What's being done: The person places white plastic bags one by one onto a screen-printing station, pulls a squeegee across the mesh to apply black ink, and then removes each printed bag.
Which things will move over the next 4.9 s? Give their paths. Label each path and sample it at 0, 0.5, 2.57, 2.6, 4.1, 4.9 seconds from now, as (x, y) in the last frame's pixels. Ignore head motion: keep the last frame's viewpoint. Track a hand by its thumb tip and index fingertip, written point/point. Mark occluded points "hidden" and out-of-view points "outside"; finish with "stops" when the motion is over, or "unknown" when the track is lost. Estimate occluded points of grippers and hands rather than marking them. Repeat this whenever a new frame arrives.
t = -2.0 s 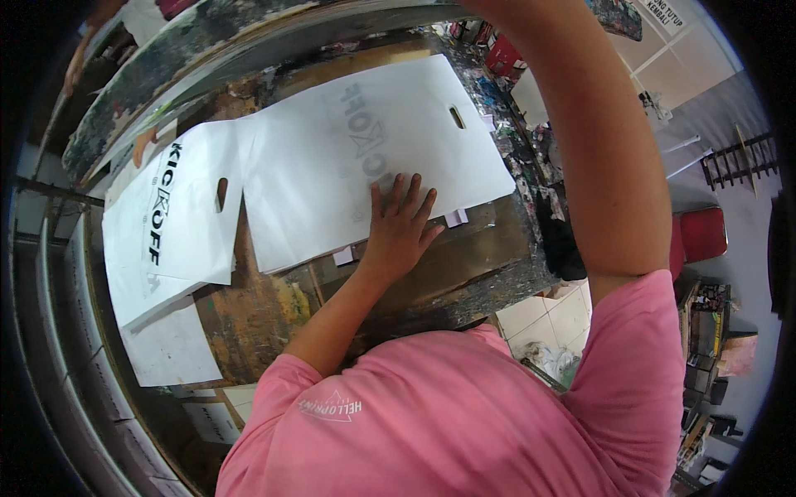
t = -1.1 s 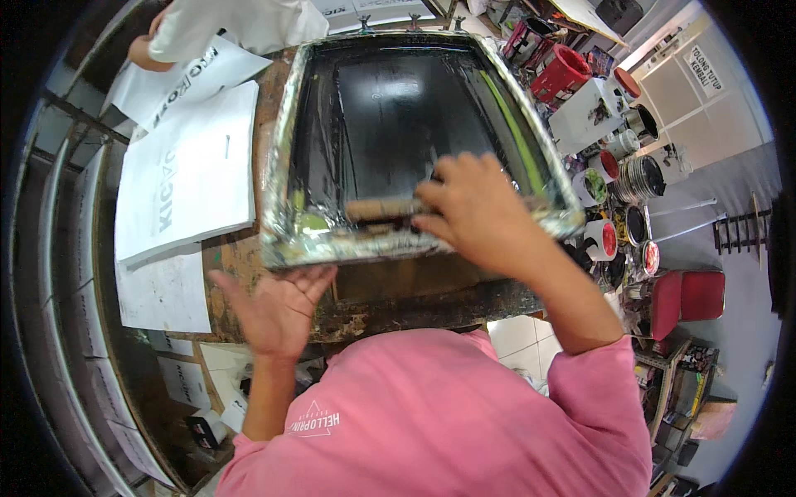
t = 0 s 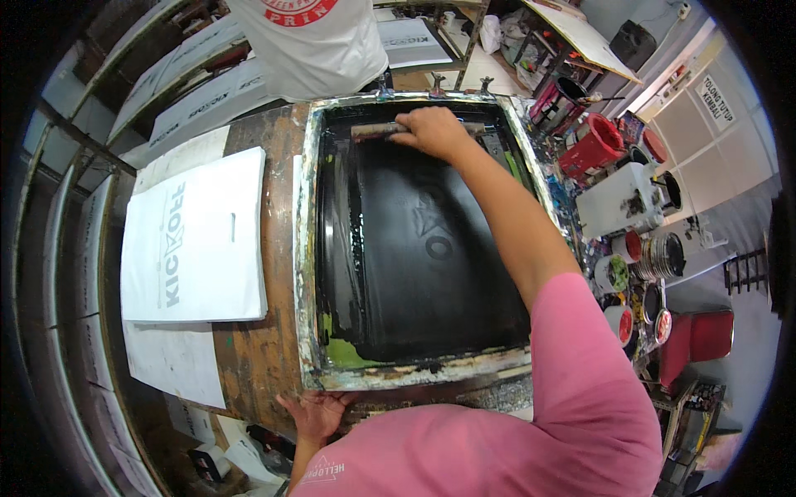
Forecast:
ink-stained screen-printing frame: (425, 234) (443, 268) (248, 250) (258, 263) (443, 170) (430, 246)
wooden squeegee: (417, 130) (461, 346) hidden hidden (418, 48) (445, 349)
white plastic KICKOFF bag: hidden hidden (420, 253) (419, 253) (424, 228) hidden
left hand: (271, 397)/(322, 374) (241, 399)/(298, 384) (343, 328)/(356, 318) (342, 328)/(355, 318) (474, 161)/(458, 133) (284, 376)/(335, 351)
right hand: (393, 143)/(405, 130) (440, 359)/(464, 324) (490, 159)/(541, 172) (493, 190)/(542, 178) outside/(594, 112) (427, 364)/(428, 338)

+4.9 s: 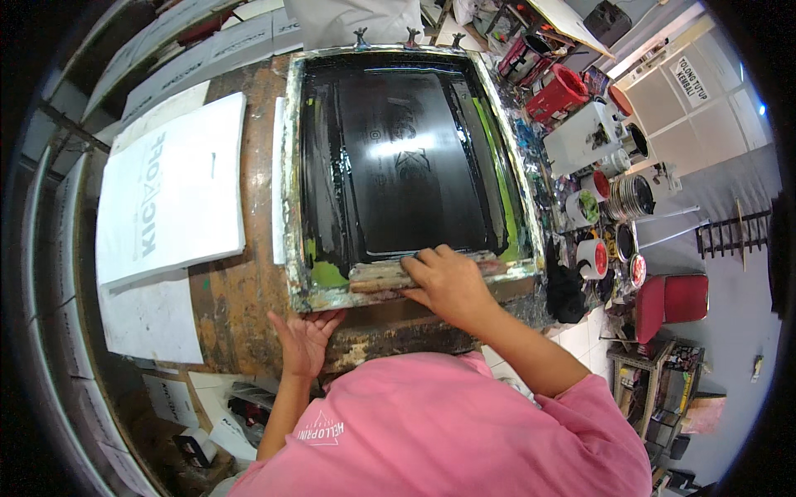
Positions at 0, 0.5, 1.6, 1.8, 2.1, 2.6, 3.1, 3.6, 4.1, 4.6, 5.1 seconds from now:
ink-stained screen-printing frame: (408, 171) (405, 175) (406, 64) (395, 10) outside (362, 37) (408, 166) (400, 173) (409, 175) (431, 178) (392, 56)
wooden squeegee: (427, 272) (404, 89) outside outside outside outside (425, 172) (391, 85) (427, 263) (444, 236) (440, 1)
white plastic KICKOFF bag: hidden hidden (435, 182) (435, 138) (441, 96) (211, 210) (275, 48) (275, 48) (275, 48) (275, 48) hidden
left hand: (262, 312)/(313, 287) (253, 341)/(298, 330) (359, 278)/(310, 237) (363, 266)/(313, 226) (295, 192)/(280, 171) (137, 209)/(121, 189) (275, 311)/(318, 281) (276, 329)/(315, 305) (265, 321)/(323, 292) (222, 347)/(297, 287) (365, 270)/(309, 229)
right hand: (409, 289)/(409, 261) (381, 97)/(391, 86) outside/(508, 4) outside outside outside (426, 183)/(416, 164) (372, 95)/(380, 83) (403, 279)/(414, 258) (416, 253)/(440, 229) outside/(506, 18)

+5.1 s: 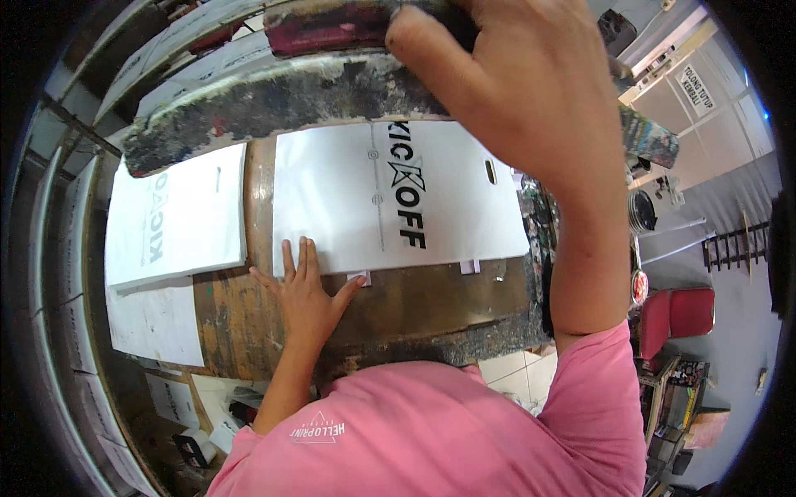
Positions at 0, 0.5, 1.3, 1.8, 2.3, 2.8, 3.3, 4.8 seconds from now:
ink-stained screen-printing frame: (354, 89) (298, 25) (347, 93) (399, 178) (398, 186) (407, 186) (385, 156) (369, 172)
wooden squeegee: (398, 30) (404, 35) (413, 43) (424, 286) (394, 138) (420, 245) (445, 99) (430, 216)
white plastic KICKOFF bag: (396, 196) (387, 174) (202, 200) (189, 175) (189, 175) (189, 175) (189, 175) hidden
left hand: (360, 283)/(308, 243) (359, 241)/(319, 209) (145, 215)/(126, 198) (262, 314)/(320, 296) (258, 343)/(310, 328) (252, 336)/(305, 314) (329, 288)/(289, 224) (226, 328)/(277, 259)
right hand: (402, 6)/(471, 38) outside (427, 53)/(467, 24) (409, 301)/(409, 274) (379, 152)/(384, 134) (402, 253)/(412, 233) (431, 116)/(464, 83) (437, 225)/(436, 177)

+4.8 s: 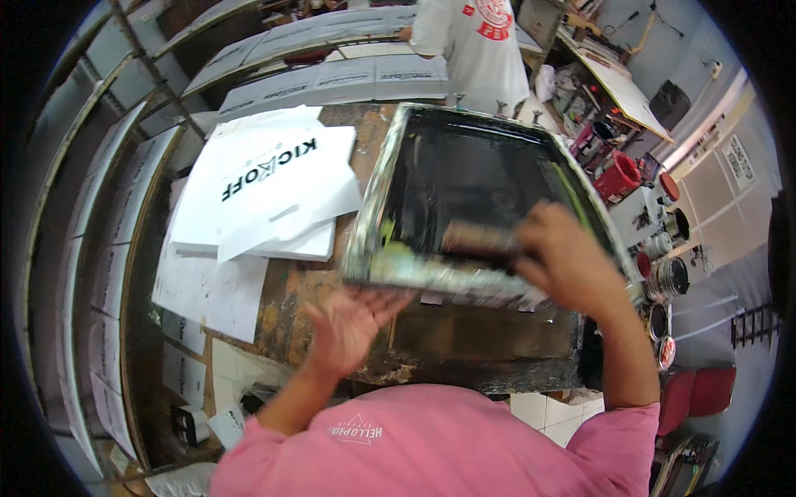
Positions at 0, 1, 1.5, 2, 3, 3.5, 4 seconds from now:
ink-stained screen-printing frame: (483, 201) (479, 220) (488, 225) (472, 180) (475, 142) (470, 195) (480, 227)
wooden squeegee: (520, 246) (483, 235) (489, 305) (522, 167) (537, 109) (507, 232) (482, 263)
white plastic KICKOFF bag: hidden hidden hidden (468, 255) (380, 214) (286, 204) (286, 204)
left hand: (323, 297)/(378, 257) (334, 321)/(383, 313) (332, 311)/(390, 305) (428, 296)/(388, 252) (279, 215)/(272, 193) (348, 297)/(386, 244) (336, 329)/(378, 320)
right hand: (524, 254)/(529, 216) (466, 249)/(476, 233) (471, 317)/(487, 297) (531, 187)/(553, 161) (556, 121)/(573, 96) (515, 249)/(529, 201) (468, 278)/(471, 254)

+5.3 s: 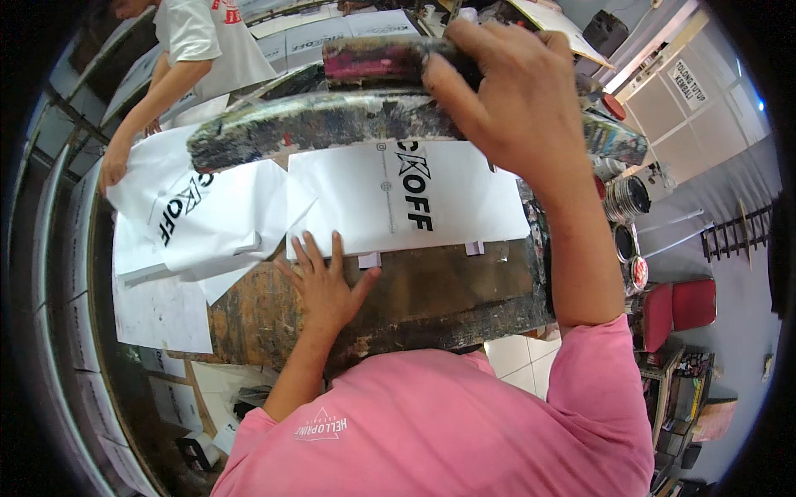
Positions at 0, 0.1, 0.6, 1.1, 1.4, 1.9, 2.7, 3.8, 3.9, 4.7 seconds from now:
ink-stained screen-printing frame: (392, 114) (385, 94) (321, 23) (338, 80) (358, 80) (362, 77) (374, 74) (372, 46) (369, 45) (362, 42)
wooden squeegee: (429, 60) (422, 37) hidden hidden hidden hidden hidden outside outside outside
white plastic KICKOFF bag: (404, 199) (404, 199) (383, 147) (397, 178) (402, 193) (408, 186) (414, 177) (288, 206) (282, 207) (81, 167)
left hand: (378, 270)/(327, 226) (383, 278)/(331, 236) (361, 215)/(337, 193) (370, 264)/(324, 230) (366, 207)/(356, 189) (392, 181)/(397, 163) (411, 140)/(413, 133) (145, 182)/(145, 170) (137, 185)/(137, 174) (140, 236)/(124, 224)
right hand: (430, 67)/(462, 53) (431, 41)/(457, 32) outside/(451, 2) outside/(455, 35) outside/(475, 31) outside/(478, 22) outside/(466, 29) outside outside outside

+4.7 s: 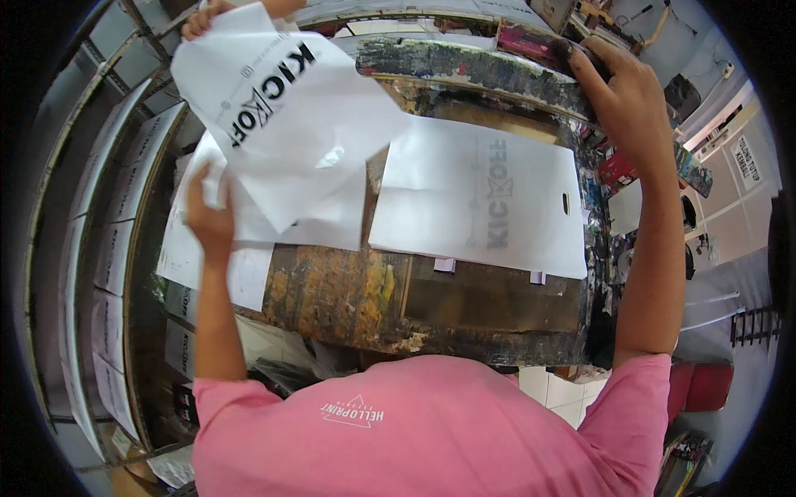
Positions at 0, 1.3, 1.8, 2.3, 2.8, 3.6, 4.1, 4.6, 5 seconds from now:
ink-stained screen-printing frame: (498, 68) (532, 182) (494, 198) (482, 200) (491, 195) (525, 110) (524, 56) (501, 85) (507, 177)
wooden squeegee: (560, 50) (539, 201) (490, 283) (487, 147) (500, 237) (555, 80) (557, 67) (560, 56) (526, 229)
white plastic KICKOFF bag: (483, 196) (483, 196) (483, 196) (483, 196) (483, 196) (483, 196) (484, 178) (291, 188) (291, 176)
left hand: (224, 180)/(211, 164) (305, 228)/(400, 209) (346, 282)/(403, 283) (335, 302)/(394, 292) (337, 293)/(397, 285) (442, 279)/(407, 233) (375, 194)/(363, 174) (205, 201)/(194, 183) (311, 251)/(389, 227)
right hand: (576, 55)/(586, 45) (526, 213)/(539, 191) (478, 297)/(481, 270) (473, 155)/(480, 142) (493, 242)/(500, 231) (571, 75)/(591, 97) (583, 23)/(596, 60) (580, 61)/(587, 42) (532, 238)/(524, 212)

